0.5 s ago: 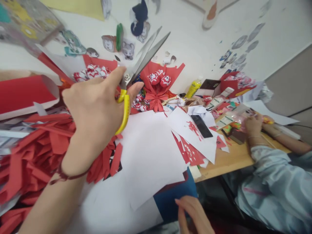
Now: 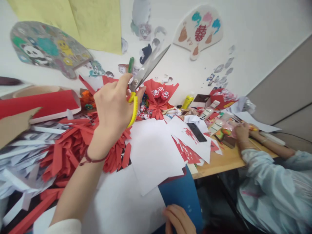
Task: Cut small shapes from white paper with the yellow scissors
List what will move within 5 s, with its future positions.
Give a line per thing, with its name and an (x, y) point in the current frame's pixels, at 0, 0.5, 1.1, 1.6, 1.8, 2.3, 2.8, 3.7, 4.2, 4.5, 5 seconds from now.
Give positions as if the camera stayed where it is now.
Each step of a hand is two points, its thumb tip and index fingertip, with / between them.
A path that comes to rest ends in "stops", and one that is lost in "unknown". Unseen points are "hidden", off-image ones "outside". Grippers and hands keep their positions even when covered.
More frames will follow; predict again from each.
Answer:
yellow-handled scissors: (136, 85) (134, 80) (145, 84) (141, 90) (139, 91) (137, 86) (133, 87) (140, 92) stops
small white paper piece: hidden hidden hidden hidden hidden (139, 138) (160, 81) (159, 75) stops
left hand: (143, 93)/(134, 76) (148, 95)/(140, 79) (155, 102)/(143, 80) (144, 95)/(140, 87) (142, 96)/(137, 89) (140, 91)/(135, 84) (139, 87)/(138, 89) (148, 98)/(146, 87) (146, 98)/(145, 85) stops

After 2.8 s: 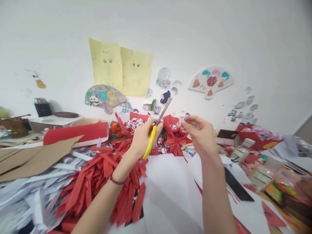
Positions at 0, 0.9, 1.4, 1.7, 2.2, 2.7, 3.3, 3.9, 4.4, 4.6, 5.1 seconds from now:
yellow-handled scissors: (157, 124) (163, 128) (162, 128) (162, 129) (163, 128) (163, 128) (164, 127) (165, 127) (167, 128) stops
small white paper piece: (182, 120) (180, 115) (179, 115) (179, 116) (179, 116) (180, 115) (180, 115) (181, 114) stops
left hand: (163, 125)/(161, 125) (170, 134)/(168, 124) (168, 134)/(167, 122) (168, 134)/(166, 122) (168, 133)/(167, 122) (168, 133)/(167, 122) (168, 132)/(167, 122) (170, 132)/(169, 124) (171, 132)/(170, 129) stops
right hand: (183, 122)/(185, 119) (182, 119)/(183, 113) (182, 120)/(183, 112) (182, 120)/(183, 112) (182, 120)/(183, 111) (181, 119)/(184, 110) (180, 118)/(182, 115) (180, 118)/(183, 116) stops

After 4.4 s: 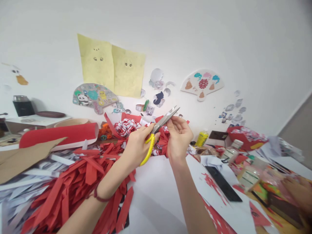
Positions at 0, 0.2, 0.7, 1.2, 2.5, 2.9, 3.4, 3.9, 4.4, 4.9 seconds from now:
yellow-handled scissors: (155, 129) (155, 130) (156, 131) (144, 123) (134, 119) (141, 118) (145, 121) (148, 130) stops
small white paper piece: (170, 114) (170, 113) (171, 115) (162, 119) (147, 129) (159, 121) (174, 116) (171, 117) stops
left hand: (159, 134)/(158, 130) (159, 134)/(159, 131) (161, 135)/(159, 132) (151, 125)/(150, 123) (147, 126)/(141, 115) (148, 130)/(143, 112) (157, 139)/(148, 113) (152, 135)/(151, 130) (150, 135)/(156, 129) (149, 136)/(156, 124)
right hand: (169, 119)/(172, 118) (169, 119)/(172, 119) (169, 120)/(172, 119) (164, 120)/(166, 118) (149, 129)/(149, 129) (157, 123)/(159, 124) (173, 118)/(172, 118) (171, 121)/(173, 121) (170, 124)/(172, 123) (171, 123)/(173, 124)

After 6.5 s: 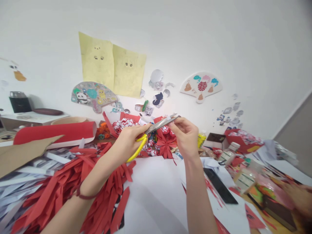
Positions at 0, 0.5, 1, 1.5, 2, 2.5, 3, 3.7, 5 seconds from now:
yellow-handled scissors: (149, 131) (152, 131) (154, 131) (154, 132) (151, 131) (137, 119) (133, 115) (140, 118) (155, 132)
small white paper piece: (170, 119) (172, 116) (171, 116) (171, 116) (170, 118) (157, 121) (149, 124) (162, 118) (171, 115)
left hand: (147, 136)/(153, 130) (149, 138)/(156, 128) (151, 140)/(155, 141) (152, 140)/(157, 132) (157, 134)/(156, 138) (148, 125)/(144, 117) (148, 125)/(141, 113) (152, 133)/(146, 114) (160, 138)/(160, 124)
right hand: (170, 124)/(172, 124) (171, 121)/(173, 122) (171, 120)/(173, 121) (170, 120)/(171, 123) (169, 119)/(170, 122) (158, 123)/(156, 123) (150, 128)/(149, 131) (163, 122)/(163, 122) (172, 121)/(172, 118)

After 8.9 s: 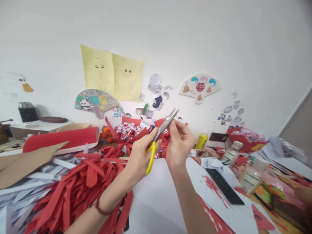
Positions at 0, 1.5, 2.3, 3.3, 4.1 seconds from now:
yellow-handled scissors: (156, 138) (139, 126) (137, 123) (146, 129) (155, 138)
small white paper piece: (169, 118) (158, 123) (150, 130) (169, 121) (170, 121)
left hand: (162, 142)/(161, 128) (154, 133)/(146, 117) (150, 132)/(143, 115) (160, 141)/(147, 119) (162, 143)/(160, 130)
right hand: (172, 122)/(172, 121) (160, 125)/(161, 122) (154, 130)/(153, 129) (172, 124)/(173, 123) (174, 124)/(175, 121)

